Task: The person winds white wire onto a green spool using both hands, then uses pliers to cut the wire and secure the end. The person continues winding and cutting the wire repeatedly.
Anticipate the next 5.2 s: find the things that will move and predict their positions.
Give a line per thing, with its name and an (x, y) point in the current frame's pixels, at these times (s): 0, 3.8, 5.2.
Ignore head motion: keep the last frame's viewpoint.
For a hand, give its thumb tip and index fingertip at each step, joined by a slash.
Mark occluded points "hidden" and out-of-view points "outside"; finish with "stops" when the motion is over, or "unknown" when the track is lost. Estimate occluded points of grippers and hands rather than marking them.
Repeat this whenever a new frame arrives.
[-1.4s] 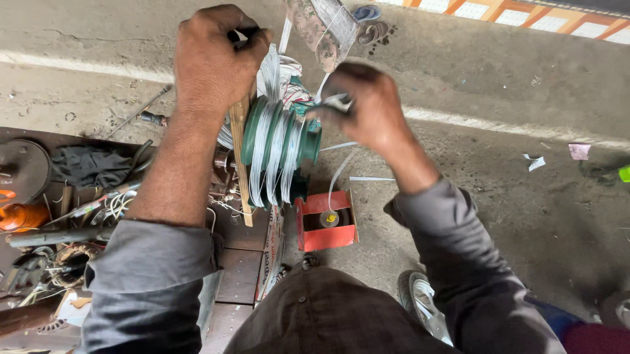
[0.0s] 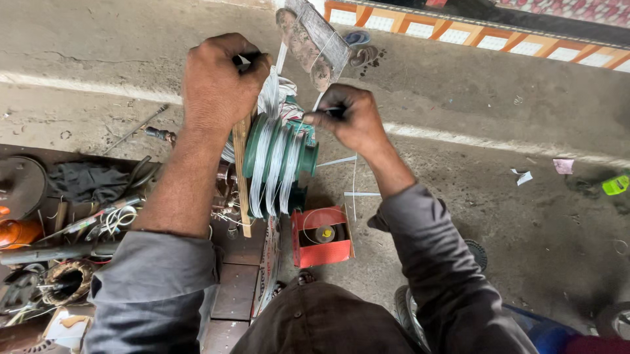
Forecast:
green stepped spool with white wire coils: (276, 157) (361, 81) (363, 86)
left hand: (266, 58)/(259, 55) (319, 85)/(292, 69) (262, 70)/(237, 100)
right hand: (310, 127)/(326, 126) (439, 198)/(440, 198) (358, 114)/(353, 115)

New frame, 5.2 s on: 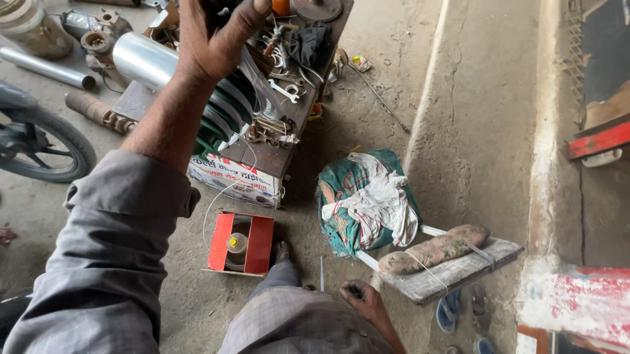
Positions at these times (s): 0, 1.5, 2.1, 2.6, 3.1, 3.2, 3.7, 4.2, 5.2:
green stepped spool with white wire coils: (219, 113) (207, 133) (207, 133) (207, 133) (207, 133) (207, 133) (207, 133) (207, 133) (146, 73)
short piece of white wire: hidden hidden hidden hidden hidden hidden (261, 93) (321, 99) (238, 166)
left hand: (266, 6)/(259, 6) (141, 237)/(149, 243) (253, 242)/(229, 228) (228, 228)/(206, 228) (193, 250)/(177, 255) (182, 255)/(169, 260) (180, 196)/(176, 199) (209, 162)/(178, 165) (141, 93)/(116, 81)
right hand: (343, 290)/(346, 286) (318, 180)/(318, 180) (311, 194)/(311, 191) (310, 163)/(309, 155) (293, 138)/(283, 133) (288, 138)/(279, 134) (256, 96)/(251, 93) (291, 105)/(287, 101) (210, 149)/(197, 155)

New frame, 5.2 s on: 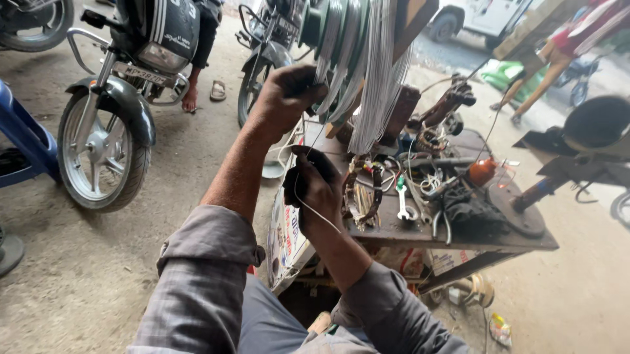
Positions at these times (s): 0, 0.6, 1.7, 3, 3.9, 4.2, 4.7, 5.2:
green stepped spool with white wire coils: (340, 39) (340, 41) (340, 66) stops
short piece of white wire: (300, 200) (327, 176) (318, 181) (306, 188) (311, 199) (316, 202) (274, 197) (229, 192)
left hand: (325, 93)/(325, 76) (325, 91)/(317, 55) (326, 88)/(317, 74) (328, 81)/(322, 77) (321, 80)/(315, 78) (323, 75)/(308, 74) (302, 75)/(306, 66) (253, 70)/(255, 68)
right hand: (304, 155)/(293, 148) (319, 142)/(312, 141) (314, 139)/(305, 128) (303, 142)/(307, 115) (303, 143)/(315, 113) (313, 148)/(318, 118) (292, 154)/(292, 128) (208, 149)/(209, 125)

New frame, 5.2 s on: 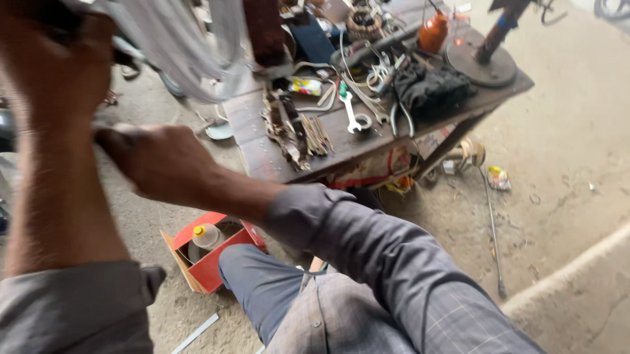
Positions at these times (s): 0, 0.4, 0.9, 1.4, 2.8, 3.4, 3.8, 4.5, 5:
metal pliers: (401, 109) (401, 109) (405, 114) (354, 169) (170, 112) (395, 143) (410, 138) (399, 125) (390, 126)
short piece of white wire: (161, 187) (120, 201) (123, 136) (127, 49) (45, 29) (135, 46) (140, 32) (98, 57) (180, 128)
left hand: (97, 30)/(97, 27) (107, 65)/(106, 65) (105, 72)/(105, 73) (118, 64)/(116, 55) (53, 40)/(56, 40) (170, 44)/(143, 31) (152, 34)/(143, 19) (124, 42)/(122, 38) (137, 100)/(204, 103)
right hand: (116, 150)/(96, 124) (285, 158)/(291, 139) (394, 131)/(410, 121) (366, 189)/(358, 186) (206, 147)/(207, 152) (394, 163)/(390, 162) (405, 152)/(401, 151) (394, 140)/(407, 129) (269, 169)/(263, 152)

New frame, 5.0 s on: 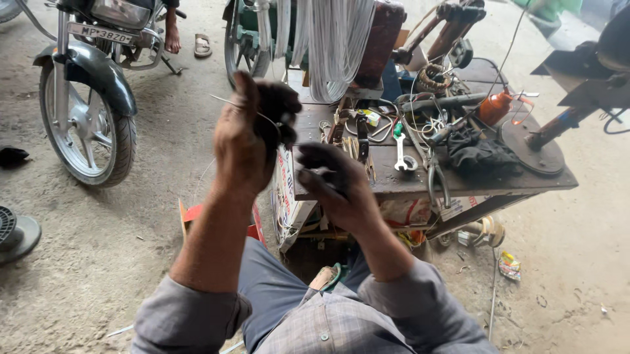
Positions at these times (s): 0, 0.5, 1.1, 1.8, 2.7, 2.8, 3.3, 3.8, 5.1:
green stepped spool with white wire coils: (276, 22) (276, 22) outside outside outside outside outside outside outside
short piece of white wire: (254, 111) hidden hidden hidden hidden hidden (302, 62) (316, 38) (309, 58)
left hand: (232, 76)/(282, 98) (220, 54)/(266, 47) (286, 33)/outside (297, 39)/(304, 11) (298, 49)/(294, 14) (297, 55)/(291, 9) (291, 36)/(296, 20) (290, 47)/(295, 21) (289, 52)/(299, 26)
right hand: (310, 175)/(309, 158) (300, 160)/(299, 160) (314, 117)/(320, 120) (306, 109)/(307, 111) (295, 107)/(297, 82) (293, 102)/(295, 76) (303, 95)/(307, 63) (313, 92)/(316, 64) (319, 83)/(328, 47)

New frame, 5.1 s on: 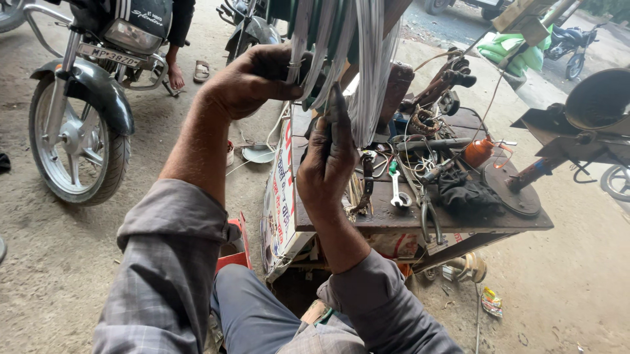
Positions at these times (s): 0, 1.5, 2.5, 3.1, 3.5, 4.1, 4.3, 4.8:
metal pliers: (428, 210) (428, 210) (428, 210) (428, 210) (417, 211) (376, 231) (315, 182) (302, 102)
green stepped spool with white wire coils: (315, 28) (317, 37) (309, 33) (310, 43) (310, 50) stops
short piece of white wire: (317, 98) hidden (240, 71) (219, 80) (183, 69) (257, 75) (270, 76) (274, 90)
left hand: (297, 91)/(308, 69) (316, 81)/(315, 69) (299, 77)/(293, 62) (278, 91)/(277, 56) (205, 52)/(206, 36) (261, 82)/(257, 75) (258, 84)/(258, 78) (263, 96)/(262, 94)
right hand: (325, 121)/(337, 91) (295, 160)/(291, 134) (207, 101)/(215, 66) (377, 218)/(380, 209) (396, 218)/(415, 217) (366, 243)/(358, 238) (301, 200)/(294, 186) (286, 134)/(275, 121)

